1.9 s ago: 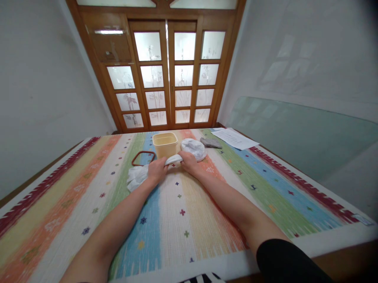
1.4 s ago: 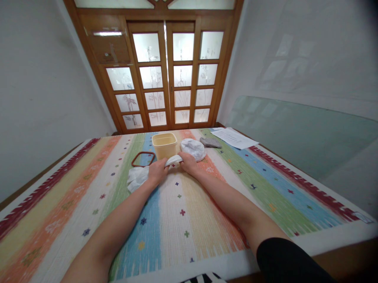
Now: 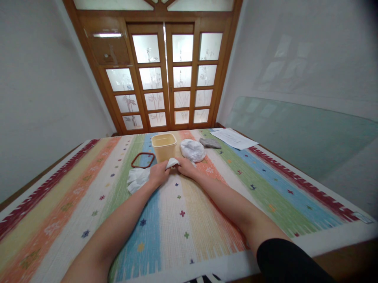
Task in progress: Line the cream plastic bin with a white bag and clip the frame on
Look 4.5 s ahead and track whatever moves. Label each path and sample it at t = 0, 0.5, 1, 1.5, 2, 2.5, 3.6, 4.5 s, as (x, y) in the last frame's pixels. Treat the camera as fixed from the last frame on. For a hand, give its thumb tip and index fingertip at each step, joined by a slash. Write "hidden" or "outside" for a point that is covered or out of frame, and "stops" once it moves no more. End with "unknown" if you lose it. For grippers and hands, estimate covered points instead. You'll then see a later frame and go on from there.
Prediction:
white plastic bag: (170, 163) (170, 163) (170, 158) (172, 158) (175, 162) (177, 158) stops
left hand: (169, 168)/(169, 167) (169, 168)/(169, 167) (164, 164)/(163, 163) (158, 164)/(161, 162) (165, 168)/(167, 168) (164, 167)/(165, 167) stops
right hand: (176, 166)/(172, 165) (177, 165)/(173, 165) (184, 157)/(181, 157) (190, 154)/(186, 152) (188, 153)/(186, 154) (191, 150)/(189, 149) (192, 149)/(190, 148) (187, 155)/(186, 144)

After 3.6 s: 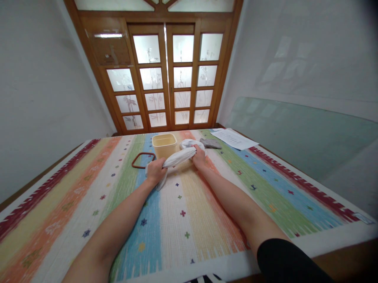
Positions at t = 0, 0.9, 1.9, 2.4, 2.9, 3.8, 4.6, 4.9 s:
left hand: (164, 167)/(165, 166) (164, 165)/(165, 165) (169, 168)/(169, 166) (170, 169)/(170, 168) (170, 169)/(171, 168) (164, 166)/(166, 164) (171, 168)/(171, 155) (170, 167)/(170, 155)
right hand: (192, 149)/(190, 148) (187, 155)/(186, 144) (181, 161)/(179, 159) stops

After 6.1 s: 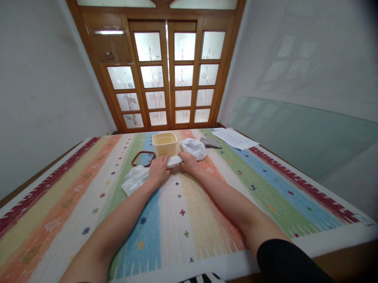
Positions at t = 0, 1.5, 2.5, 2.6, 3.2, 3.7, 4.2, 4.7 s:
white plastic bag: (170, 162) (140, 178) stops
left hand: (170, 168)/(169, 160) (171, 169)/(170, 168) (172, 171)/(172, 170) (172, 171)/(172, 170) (172, 171)/(172, 171) (167, 167)/(169, 161) (168, 169)/(170, 166) (170, 167)/(170, 161)

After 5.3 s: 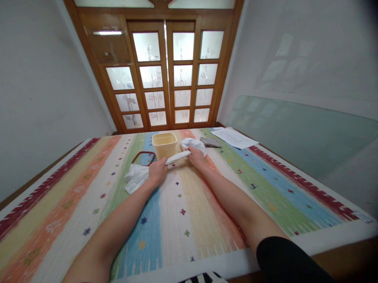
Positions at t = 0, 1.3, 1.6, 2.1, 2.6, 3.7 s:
white plastic bag: (148, 171) (173, 158) (177, 150) (164, 145) (164, 133) (170, 143)
cream plastic bin: (165, 145) (165, 145) (165, 145) (165, 145) (165, 145) (165, 155)
left hand: (165, 165)/(166, 164) (165, 165)/(166, 163) (161, 161)/(161, 160) (143, 148)/(147, 147) (145, 143)/(148, 144) (157, 151)/(158, 151)
right hand: (188, 151)/(188, 153) (186, 156)/(183, 154) (194, 150)/(190, 147) (187, 145)/(185, 144) (167, 132)/(164, 127) (174, 143)/(179, 125)

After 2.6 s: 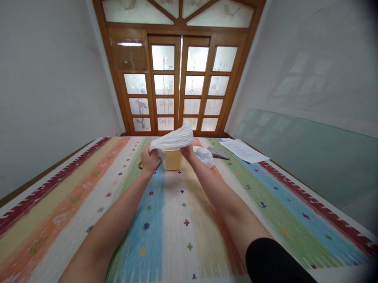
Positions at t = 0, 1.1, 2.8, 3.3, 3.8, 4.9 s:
white plastic bag: (174, 139) (179, 149) (168, 152) (168, 146) (164, 151) (173, 152)
cream plastic bin: (172, 157) (174, 162) (170, 166) stops
left hand: (155, 147)/(158, 149) (165, 156)/(167, 156) (160, 143)/(163, 134) (166, 148)/(158, 130) (164, 148)/(160, 140) (165, 153)/(171, 152)
right hand: (177, 138)/(174, 133) (183, 150)/(189, 132) (174, 154)/(172, 155) (185, 141)/(182, 139) (164, 164)/(161, 144) (185, 140)/(185, 144)

